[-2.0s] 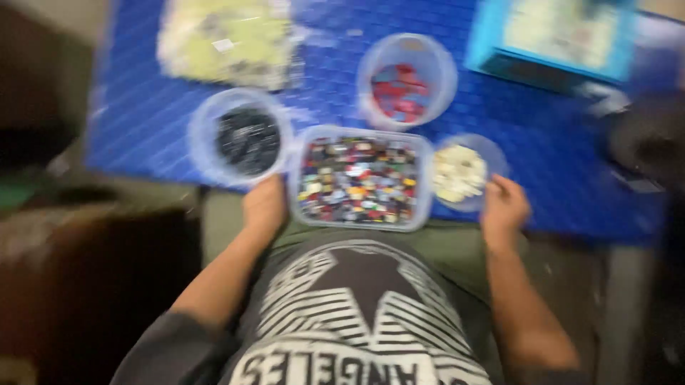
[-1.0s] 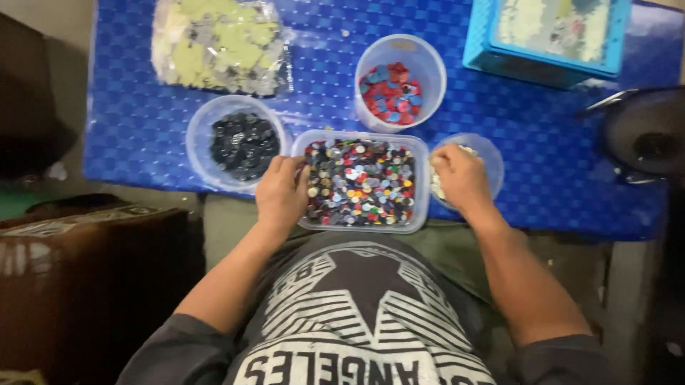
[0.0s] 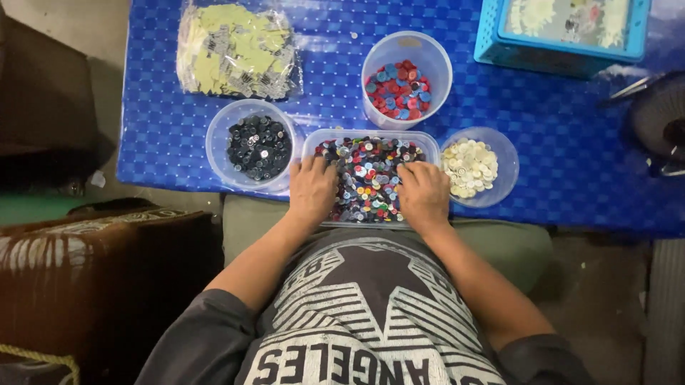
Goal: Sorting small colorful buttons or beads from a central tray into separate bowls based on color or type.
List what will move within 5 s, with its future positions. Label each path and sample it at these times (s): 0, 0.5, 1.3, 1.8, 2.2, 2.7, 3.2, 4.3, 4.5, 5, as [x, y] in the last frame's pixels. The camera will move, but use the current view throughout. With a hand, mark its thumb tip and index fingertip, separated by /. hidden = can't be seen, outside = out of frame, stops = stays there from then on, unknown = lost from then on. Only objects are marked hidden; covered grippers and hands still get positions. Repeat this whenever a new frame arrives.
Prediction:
left hand: [334, 177]/[330, 175] [350, 176]/[343, 164] [360, 209]/[361, 206] [340, 185]/[338, 181] [328, 166]/[329, 161] [333, 166]/[330, 162] [338, 168]/[331, 168] [334, 177]/[335, 173] [341, 175]/[342, 173] [342, 163]/[341, 163]
right hand: [397, 183]/[398, 169] [384, 184]/[389, 166] [395, 215]/[390, 212] [397, 181]/[395, 174] [388, 152]/[395, 159] [396, 175]/[399, 175] [397, 183]/[401, 183] [400, 187]/[404, 186] [387, 195]/[400, 191] [396, 192]/[403, 196]

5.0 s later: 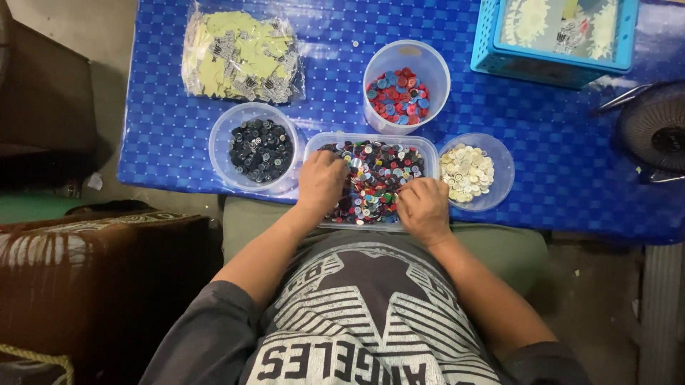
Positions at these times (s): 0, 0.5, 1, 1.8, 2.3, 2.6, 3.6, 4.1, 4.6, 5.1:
small pale button: hidden [347, 171] [331, 173] hidden hidden hidden hidden hidden hidden hidden
small gray button: hidden hidden hidden hidden [343, 187] [341, 180] [383, 93] hidden hidden hidden
left hand: [345, 166]/[344, 166] [350, 174]/[346, 170] [335, 176]/[331, 170] [341, 193]/[339, 184] [344, 187]/[340, 187] [342, 179]/[344, 183] [386, 100]/[381, 100] [257, 138]/[250, 137] [366, 104]/[365, 88] [327, 179]/[327, 174]
right hand: [397, 196]/[403, 200] [401, 194]/[405, 202] [402, 198]/[407, 203] [411, 189]/[413, 186] [397, 195]/[399, 193] [397, 196]/[400, 193] [397, 196]/[400, 191] [395, 193]/[399, 191] [396, 195]/[399, 189] [391, 197]/[396, 189]

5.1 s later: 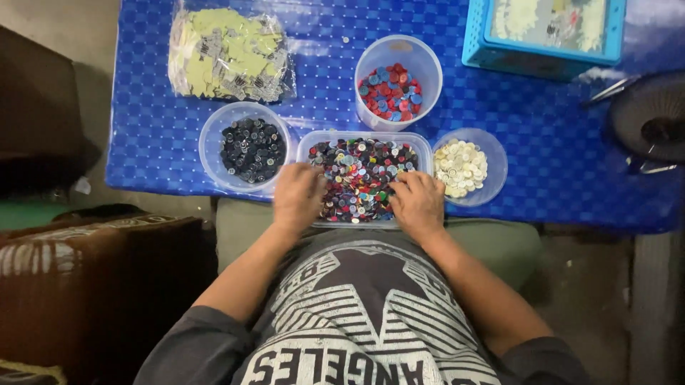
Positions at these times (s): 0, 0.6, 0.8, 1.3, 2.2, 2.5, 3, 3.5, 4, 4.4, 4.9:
left hand: [323, 177]/[323, 172] [221, 201]/[220, 213] [221, 192]/[222, 197] [235, 190]/[237, 194] [209, 209]/[209, 212] [234, 210]/[211, 203] [231, 202]/[212, 200] [242, 212]/[220, 189] [332, 211]/[329, 200] [348, 175]/[348, 171] [352, 169]/[352, 162]
right hand: [388, 194]/[392, 186] [389, 193]/[393, 185] [386, 191]/[390, 183] [410, 98]/[419, 93] [417, 65]/[423, 71] [417, 88]/[418, 93] [416, 99]/[421, 106] [401, 87]/[402, 83] [317, 138]/[313, 124] [395, 187]/[393, 179] [395, 187]/[393, 180]

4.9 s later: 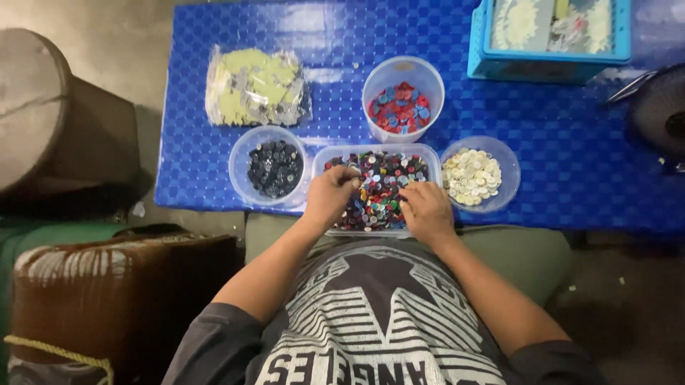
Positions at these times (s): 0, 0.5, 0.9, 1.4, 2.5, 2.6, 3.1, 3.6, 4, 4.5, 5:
small dark button: hidden hidden hidden hidden hidden hidden hidden hidden [415, 187] [382, 156] hidden
left hand: [358, 183]/[359, 177] [345, 172]/[351, 169] [351, 186]/[350, 173] [346, 181]/[346, 172] [362, 127]/[356, 129] [342, 149]/[335, 149] [256, 186]/[253, 173] [352, 211]/[351, 193] [351, 203]/[348, 194] [351, 199]/[346, 198] [352, 203]/[347, 185]
right hand: [402, 200]/[400, 193] [402, 203]/[401, 196] [402, 202]/[400, 196] [401, 201]/[400, 196] [398, 203]/[399, 197] [399, 202]/[399, 196] [399, 201]/[401, 195] [402, 199]/[405, 199] [419, 183]/[414, 183] [385, 155]/[385, 155] [397, 196]/[397, 192]

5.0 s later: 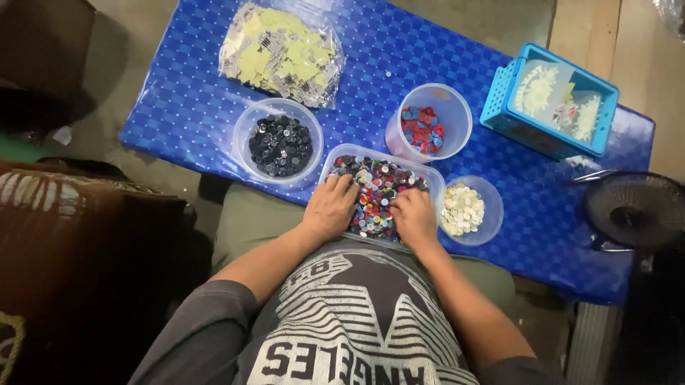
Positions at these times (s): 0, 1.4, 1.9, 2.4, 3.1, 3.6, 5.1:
left hand: [354, 203]/[356, 184] [361, 199]/[362, 189] [361, 199]/[361, 190] [359, 201]/[361, 191] [359, 199]/[359, 192] [359, 194]/[352, 197] [420, 155]/[414, 146]
right hand: [392, 207]/[394, 204] [416, 204]/[409, 196] [451, 148]/[446, 141] [457, 132]/[454, 126] [363, 180]/[362, 176] [408, 198]/[406, 193] [395, 207]/[397, 202]

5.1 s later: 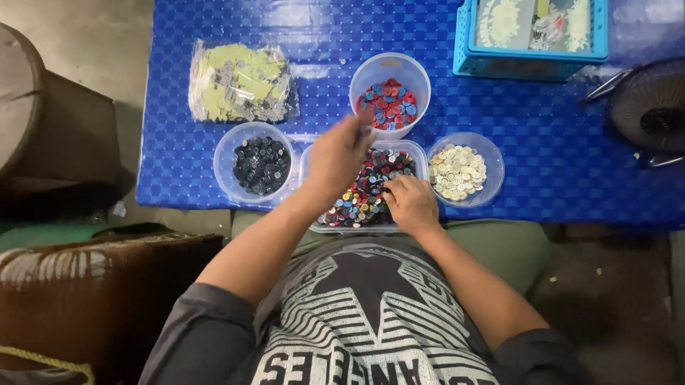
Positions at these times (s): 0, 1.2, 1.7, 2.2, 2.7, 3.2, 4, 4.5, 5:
small blue button: hidden [382, 180] [395, 185] [397, 184] hidden hidden hidden hidden hidden
small black button: hidden hidden hidden hidden [377, 167] [280, 156] hidden hidden hidden
small tan button: hidden hidden hidden hidden hidden hidden hidden [343, 186] [338, 160]
left hand: [375, 135]/[369, 129] [355, 190]/[353, 181] [351, 192]/[348, 193] [348, 191]/[345, 192] [346, 195]/[342, 197] [349, 195]/[346, 197] [348, 199]/[342, 198] [345, 187]/[344, 182] [341, 158]/[345, 167]
right hand: [384, 192]/[387, 186] [391, 185]/[386, 177] [401, 178]/[398, 178] [403, 182]/[402, 173] [381, 170]/[379, 165] [282, 151]/[277, 152] [378, 125]/[371, 115] [396, 178]/[388, 168] [384, 194]/[381, 184]

